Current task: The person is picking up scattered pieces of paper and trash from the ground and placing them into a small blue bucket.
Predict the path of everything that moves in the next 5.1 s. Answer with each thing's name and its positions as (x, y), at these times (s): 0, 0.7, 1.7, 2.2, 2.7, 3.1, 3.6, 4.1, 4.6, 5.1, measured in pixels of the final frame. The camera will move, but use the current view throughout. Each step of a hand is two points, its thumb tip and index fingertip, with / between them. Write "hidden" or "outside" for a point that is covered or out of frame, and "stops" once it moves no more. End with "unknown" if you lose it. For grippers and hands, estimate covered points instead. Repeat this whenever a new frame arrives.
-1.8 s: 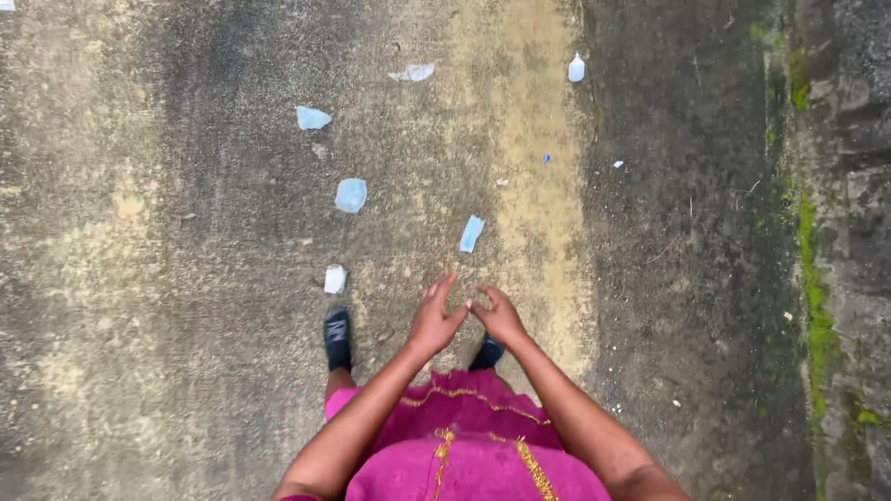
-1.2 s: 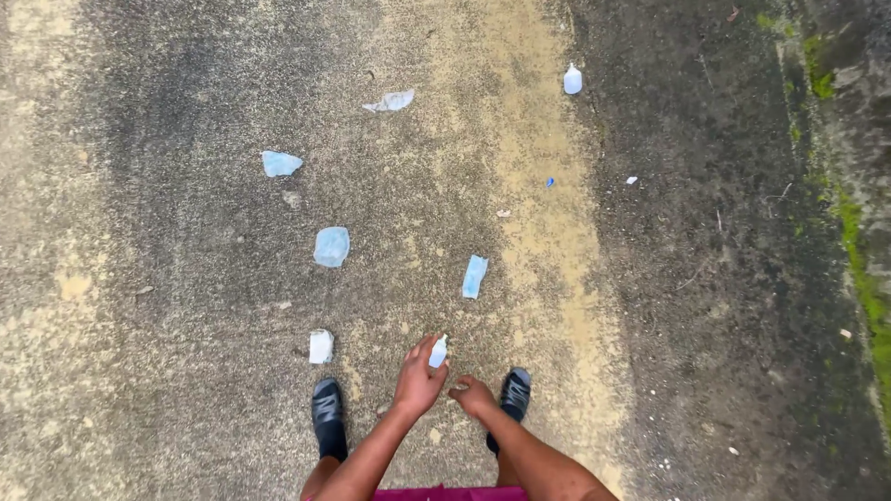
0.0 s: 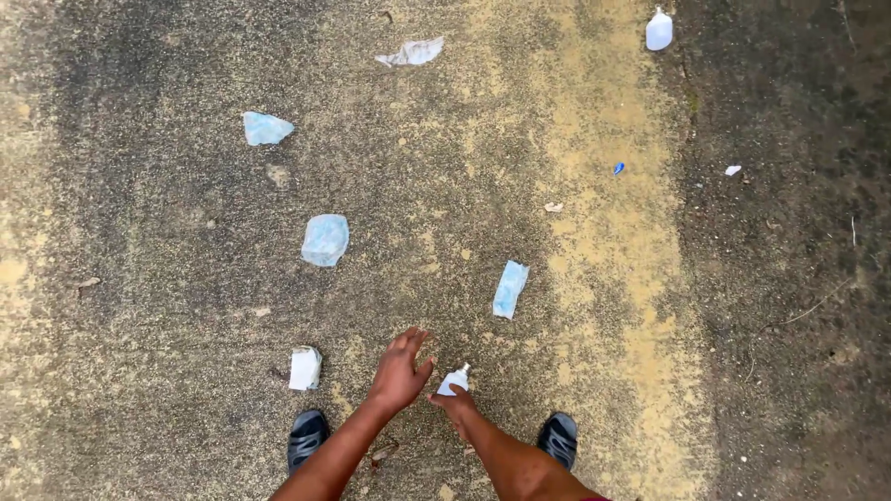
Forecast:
small white plastic bottle: (454, 381) (442, 382) (427, 254) (450, 232) (452, 235) (422, 259) outside hidden hidden hidden
long folded blue face mask: (511, 289) (511, 289) (511, 289) (511, 289) (516, 290) (457, 234) (319, 337) hidden hidden hidden
left hand: (429, 361)/(423, 330) (427, 366)/(419, 336) (427, 291)/(412, 237) (455, 254)/(431, 211) (461, 258)/(433, 213) (441, 281)/(425, 249) (370, 439)/(362, 353) unknown
right hand: (426, 396)/(451, 383) (427, 379)/(443, 366) (420, 260)/(420, 243) (474, 311)/(492, 291) (472, 333)/(504, 309) (428, 304)/(440, 274) (369, 489)/(369, 428) unknown

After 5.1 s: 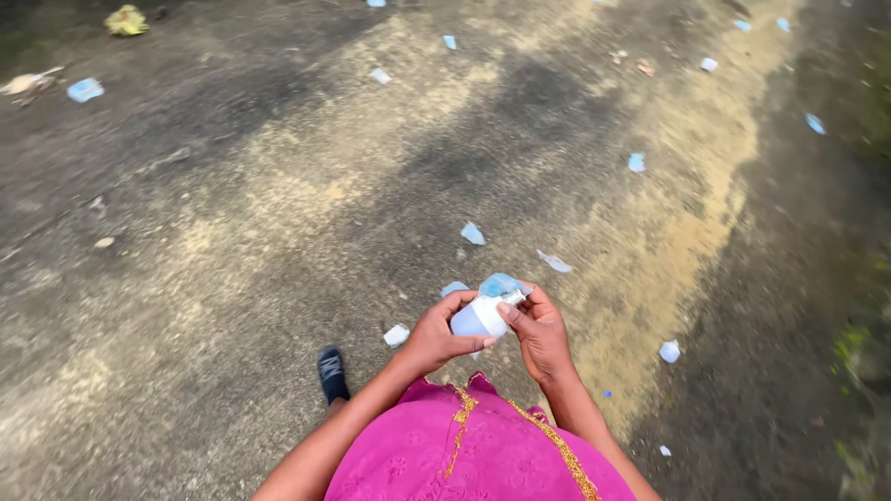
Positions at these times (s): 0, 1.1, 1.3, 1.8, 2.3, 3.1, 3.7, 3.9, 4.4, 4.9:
small white plastic bottle: (482, 316) (162, 108) (157, 75) (14, 65) outside outside outside outside outside outside
long folded blue face mask: (501, 285) (129, 40) outside hidden hidden hidden hidden hidden hidden hidden
left hand: (492, 344)/(486, 299) (183, 126)/(154, 99) (183, 91)/(148, 63) (46, 80)/outside outside outside outside outside outside outside
right hand: (505, 305)/(508, 283) (183, 132)/(167, 80) (177, 94)/(157, 43) (35, 78)/outside outside outside outside outside outside outside

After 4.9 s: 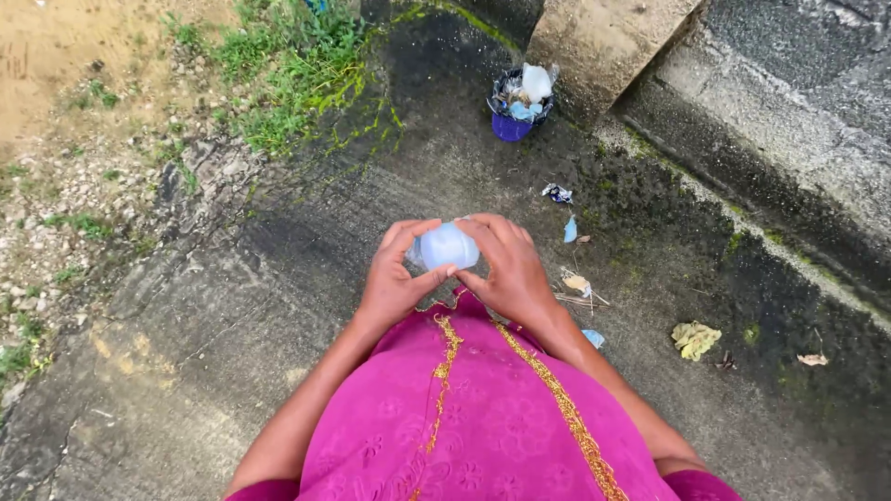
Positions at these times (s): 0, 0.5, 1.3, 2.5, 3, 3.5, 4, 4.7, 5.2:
small white plastic bottle: (448, 248) (487, 126) (484, 7) outside (554, 18) (540, 74) hidden hidden hidden
left hand: (455, 269)/(439, 224) (480, 154)/(478, 109) (477, 21)/outside outside (546, 21)/(562, 7) (532, 74)/(543, 67) (520, 99)/(532, 98) (520, 107)/(531, 98) (509, 90)/(530, 83)
right hand: (453, 276)/(459, 225) (487, 158)/(499, 109) (481, 33)/outside outside (548, 29)/(569, 16) (535, 82)/(551, 72) (534, 104)/(541, 99) (525, 116)/(532, 112) (516, 93)/(537, 85)

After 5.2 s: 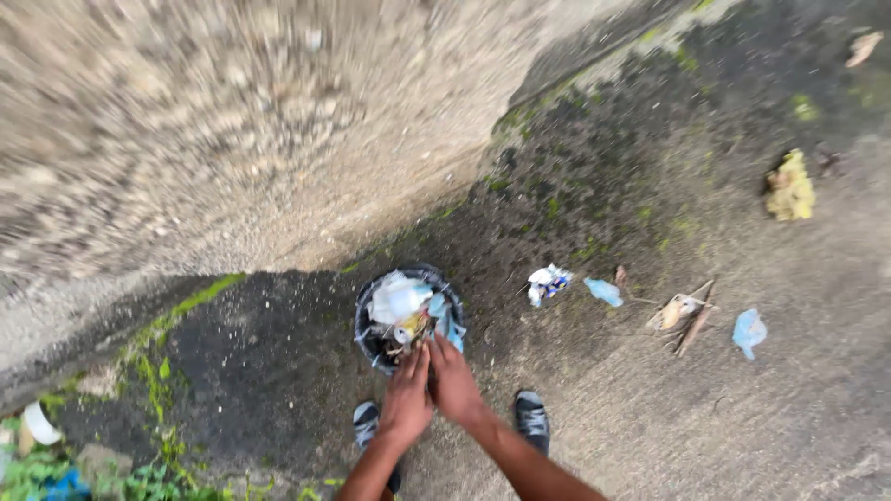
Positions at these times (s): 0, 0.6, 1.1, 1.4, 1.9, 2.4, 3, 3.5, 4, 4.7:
left hand: (422, 389)/(419, 345) (530, 470)/(553, 427) outside outside outside unknown
right hand: (433, 380)/(430, 337) outside/(586, 443) outside outside outside unknown

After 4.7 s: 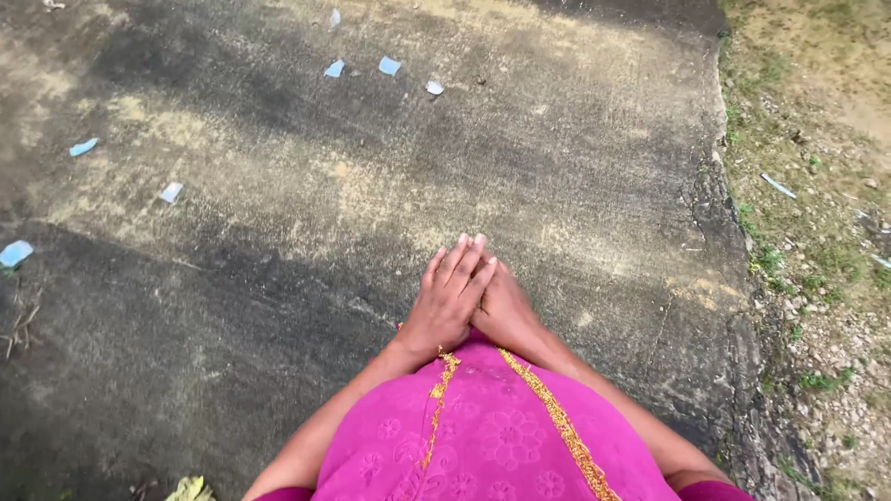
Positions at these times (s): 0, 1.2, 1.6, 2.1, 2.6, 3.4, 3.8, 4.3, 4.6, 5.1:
left hand: (477, 296)/(492, 256) (548, 131)/(567, 93) (584, 106)/(607, 75) (584, 44)/(604, 19) outside outside outside outside outside outside
right hand: (463, 291)/(460, 255) (537, 127)/(535, 97) (574, 110)/(571, 97) (574, 58)/(574, 43) outside outside outside outside outside outside

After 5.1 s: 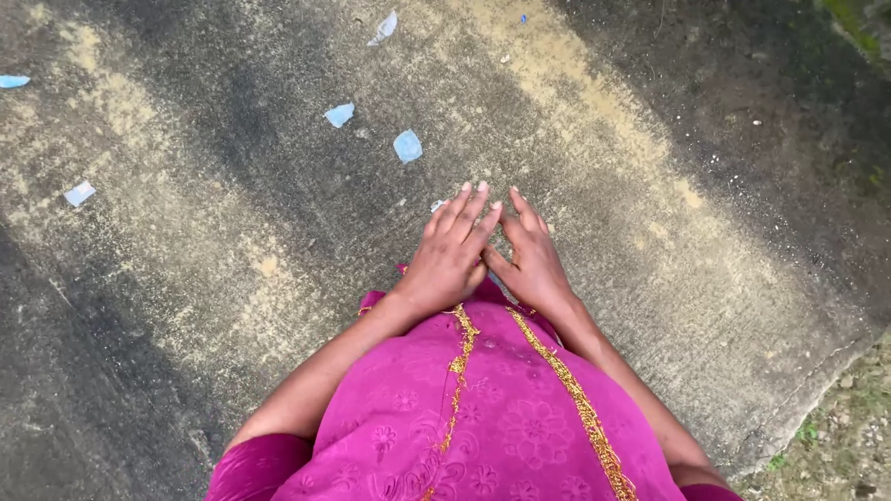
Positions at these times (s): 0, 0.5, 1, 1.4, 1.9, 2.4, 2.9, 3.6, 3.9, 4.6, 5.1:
folded white face mask: (439, 206) (439, 206) (439, 206) (439, 206) (439, 206) (439, 206) (439, 206) (440, 212) (437, 213) (423, 200) (386, 158)
left hand: (478, 255)/(497, 205) (525, 226)/(532, 178) (468, 210)/(477, 176) (436, 221)/(444, 194) (433, 224)/(438, 201) (434, 217)/(439, 199) (427, 220)/(433, 207) (409, 207)/(416, 196) (406, 207)/(412, 197) (405, 210)/(397, 195) (382, 167)/(377, 152)
right hand: (485, 249)/(499, 204) (539, 217)/(551, 187) (527, 226)/(540, 215) (469, 263)/(483, 253) (459, 246)/(467, 230) (448, 233)/(454, 220) (438, 229)/(444, 216) (436, 232)/(437, 218) (433, 233)/(433, 219) (420, 214)/(427, 199) (390, 177)/(395, 152)

